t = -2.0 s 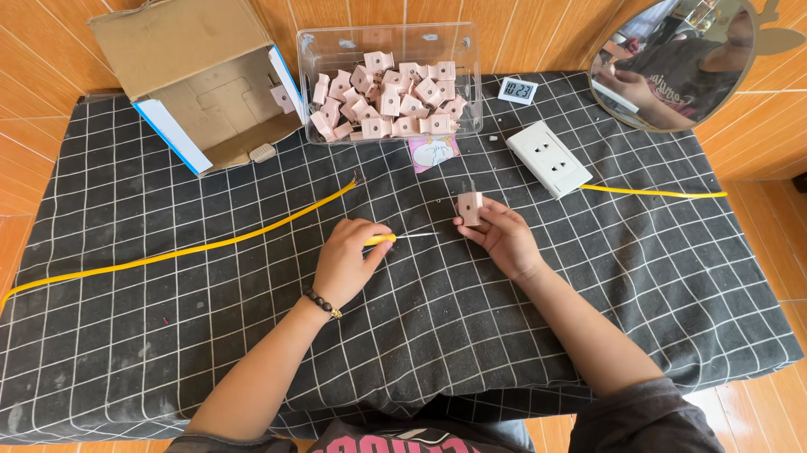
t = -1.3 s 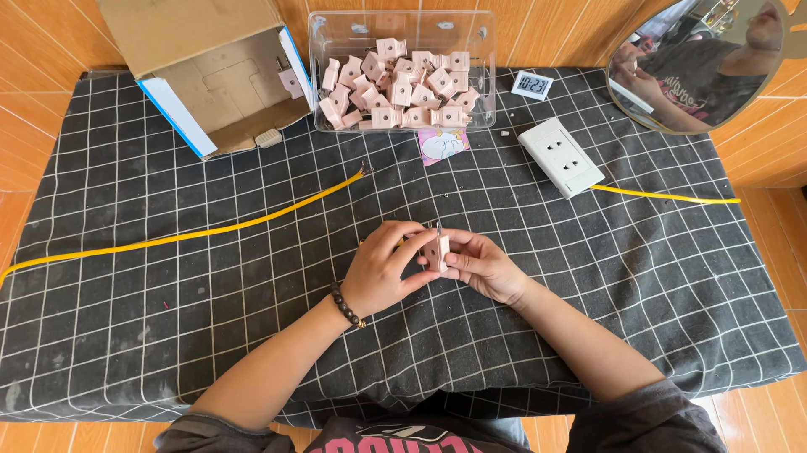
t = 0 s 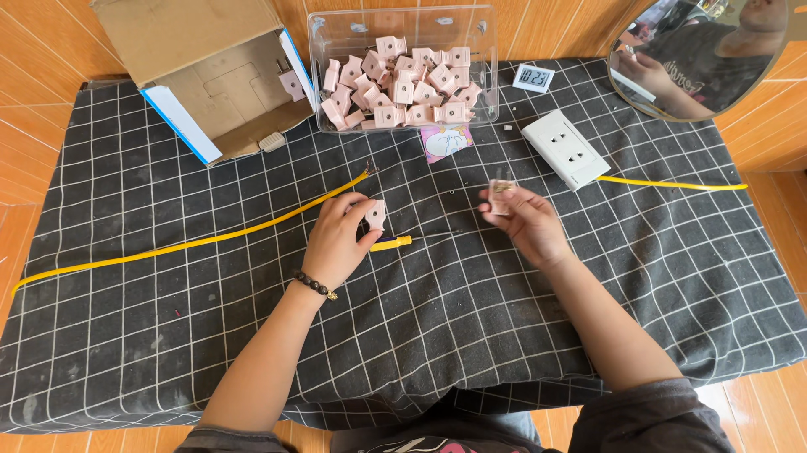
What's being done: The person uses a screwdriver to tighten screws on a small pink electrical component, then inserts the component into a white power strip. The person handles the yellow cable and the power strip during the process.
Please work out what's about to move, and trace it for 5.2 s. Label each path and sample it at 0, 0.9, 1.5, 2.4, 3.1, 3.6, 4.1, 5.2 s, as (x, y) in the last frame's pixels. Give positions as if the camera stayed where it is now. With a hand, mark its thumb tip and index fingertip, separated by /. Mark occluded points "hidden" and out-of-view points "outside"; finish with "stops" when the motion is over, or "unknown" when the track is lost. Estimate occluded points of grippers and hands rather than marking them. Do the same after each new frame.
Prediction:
yellow-handled screwdriver: (406, 240) (406, 240) (406, 240) (406, 240) (406, 228) (395, 217) (394, 210) (410, 212)
pink plug cover: (376, 215) (398, 211) (412, 206) (429, 194) stops
pink plug base: (501, 199) (505, 201) (501, 200) (498, 201) (498, 201) (494, 206) (481, 214) (481, 224)
metal plug pin: (496, 185) (499, 187) (495, 187) (491, 188) (497, 184) (495, 188) (486, 199) (473, 199)
left hand: (375, 233)/(373, 205) (399, 230)/(392, 199) (414, 224)/(406, 198) (432, 213)/(423, 175) (383, 227)/(399, 218) (371, 215)/(384, 207) (387, 217)/(388, 206) (404, 222)/(407, 206)
right hand: (507, 192)/(493, 186) (510, 188)/(504, 191) (505, 189)/(499, 188) (501, 193)/(499, 182) (502, 198)/(500, 178) (505, 193)/(496, 185) (488, 205)/(492, 200) (480, 192)/(473, 189)

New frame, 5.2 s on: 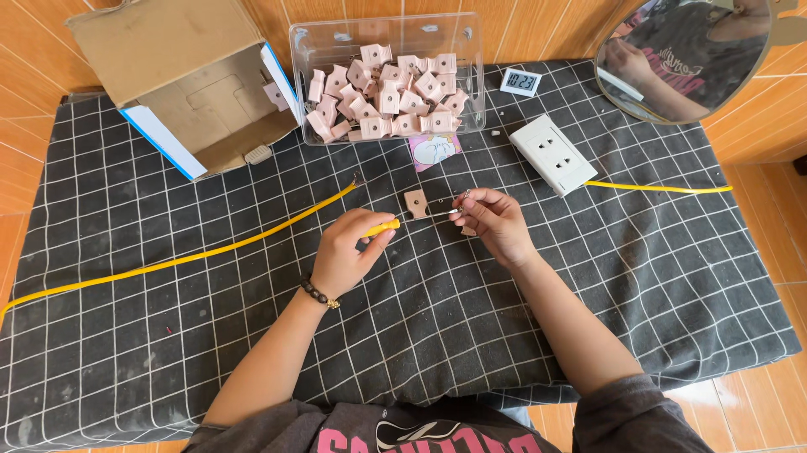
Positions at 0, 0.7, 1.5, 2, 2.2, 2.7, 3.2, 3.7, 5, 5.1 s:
yellow-handled screwdriver: (396, 224) (394, 226) (396, 227) (396, 230) (396, 230) (395, 228) (394, 227) (379, 216) (385, 221) (385, 222)
metal plug pin: (460, 206) (456, 213) (459, 210) (457, 211) (458, 211) (458, 210) (458, 209) (445, 228) stops
left hand: (391, 233)/(394, 217) (384, 225)/(391, 218) (392, 231)/(395, 218) (389, 228)/(393, 225) (396, 237)/(397, 216) (394, 229)/(397, 218) (389, 222)/(391, 218) (365, 211)/(372, 212) (374, 216)/(379, 215) (374, 216)/(378, 215)
right hand: (467, 200)/(460, 196) (457, 211)/(457, 208) (464, 206)/(462, 202) (461, 208)/(459, 204) (462, 207)/(461, 203) (462, 206)/(461, 203) (462, 206)/(460, 204) (446, 217)/(446, 218) (474, 207)/(469, 202) (474, 206)/(471, 203)

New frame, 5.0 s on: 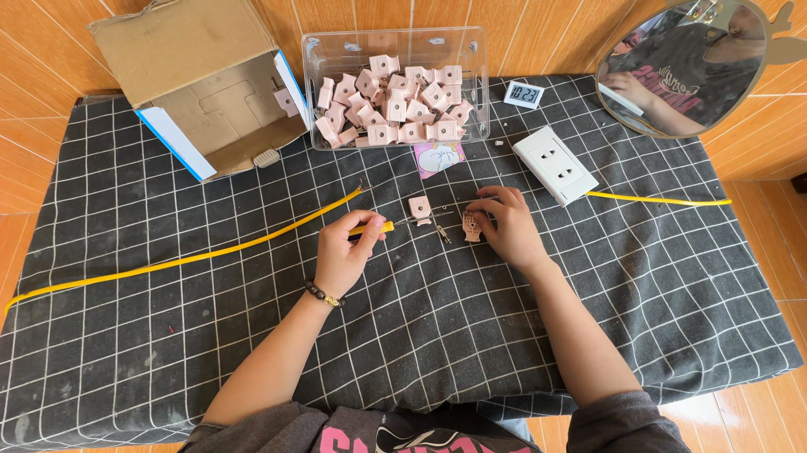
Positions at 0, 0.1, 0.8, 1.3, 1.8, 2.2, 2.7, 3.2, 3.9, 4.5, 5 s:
yellow-handled screwdriver: (390, 225) (390, 225) (388, 225) (387, 225) (389, 227) (394, 224) (399, 229) (402, 232) (399, 236) (404, 234) (407, 232)
metal plug pin: hidden hidden (464, 226) (474, 208) (487, 207) (488, 204) (472, 216) (467, 220) stops
left hand: (380, 219)/(384, 219) (380, 220)/(383, 219) (377, 220)/(382, 219) (377, 219)/(382, 218) (378, 220)/(383, 221) (394, 229)/(392, 218) (398, 238)/(397, 223) (396, 238)/(404, 227) (387, 227)/(395, 226) (401, 241)/(407, 223) (402, 241)/(405, 225)
right hand: (477, 214)/(472, 209) (477, 214)/(474, 210) (467, 231)/(466, 232) (476, 212)/(477, 208) (497, 196)/(496, 198) (494, 200)/(485, 193) (479, 211)/(471, 202) (470, 218)/(466, 213) stops

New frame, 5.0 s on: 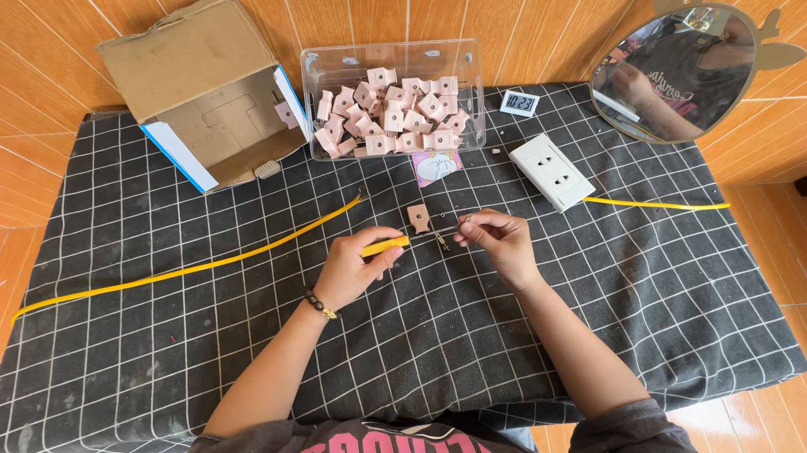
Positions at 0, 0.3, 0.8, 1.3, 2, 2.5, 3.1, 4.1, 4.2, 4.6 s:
yellow-handled screwdriver: (405, 240) (398, 237) (398, 237) (398, 237) (391, 240) (386, 234) (385, 235) (377, 236) stops
metal plug pin: (441, 242) (441, 242) (441, 242) (441, 242) (441, 242) (441, 242) (444, 243) (457, 221) (452, 227) (452, 233)
metal plug pin: (462, 225) (469, 218) (466, 223) (466, 222) (451, 234) (444, 234) stops
left hand: (400, 249)/(403, 234) (394, 246)/(394, 228) (394, 247)/(395, 230) (392, 246)/(397, 229) (383, 235)/(386, 231) (379, 230)/(381, 226) (379, 233)/(381, 229) (363, 223)/(362, 216) (347, 218)/(346, 207) (338, 212)/(340, 202)
right hand: (463, 225)/(461, 220) (476, 212)/(471, 207) (473, 216)/(468, 209) (470, 221)/(465, 215) (454, 232)/(453, 227) (452, 234)/(452, 226) (449, 248)/(454, 241) (466, 221)/(459, 207) (461, 226)/(452, 215) (459, 229)/(457, 226)

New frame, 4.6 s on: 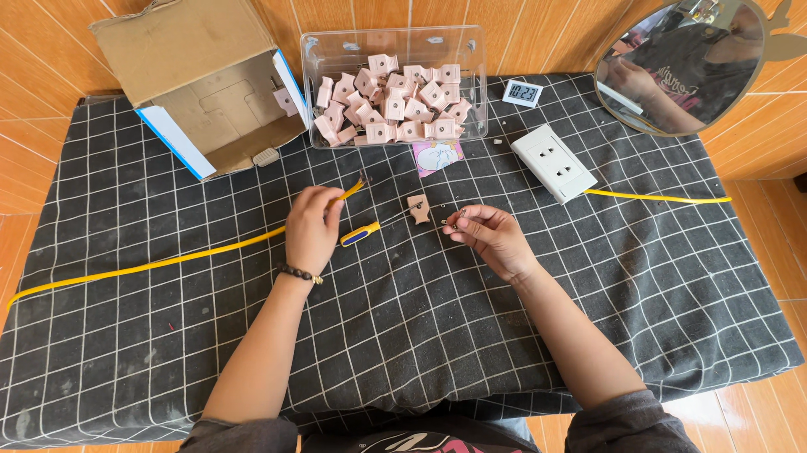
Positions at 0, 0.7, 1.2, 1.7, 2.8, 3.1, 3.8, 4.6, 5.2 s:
yellow-handled screwdriver: (377, 225) (377, 225) (377, 225) (377, 225) (375, 212) (394, 232) stops
metal plug pin: (454, 224) (449, 239) (448, 242) (447, 244) (455, 224) stops
yellow cable with stripped end: (189, 257) (220, 270) (222, 271) (222, 270) (229, 276) stops
left hand: (338, 201)/(340, 191) (407, 262)/(423, 249) (408, 264)/(423, 253) (408, 266)/(423, 256) (364, 211)/(371, 203) (389, 239)/(391, 227) (388, 240)/(385, 235) (387, 239)/(390, 230) (386, 235)/(396, 222)
right hand: (460, 220)/(458, 216) (455, 232)/(452, 227) (452, 237)/(448, 232) (450, 236)/(448, 232) (459, 217)/(457, 215) stops

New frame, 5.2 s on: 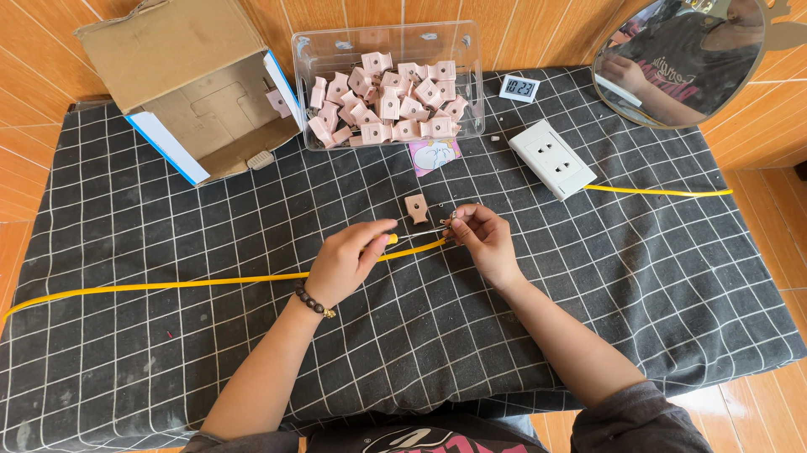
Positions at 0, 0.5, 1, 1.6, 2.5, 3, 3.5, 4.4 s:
yellow-handled screwdriver: (393, 238) (391, 235) (358, 213) stops
metal plug pin: (450, 223) (450, 222) (445, 227) (451, 223) (446, 206) stops
metal plug pin: (443, 221) (443, 221) hidden hidden (447, 222) (456, 214) (458, 215) (452, 221)
left hand: (384, 237)/(394, 223) (382, 237)/(397, 226) (354, 219)/(354, 205) (404, 262)/(409, 250) (404, 256)/(412, 244) stops
right hand: (454, 221)/(453, 218) (452, 220)/(450, 217) (448, 221)/(446, 219) (457, 215)/(453, 212) (453, 228)/(453, 220) (463, 209)/(460, 204) (462, 213)/(461, 209) (457, 218)/(458, 213)

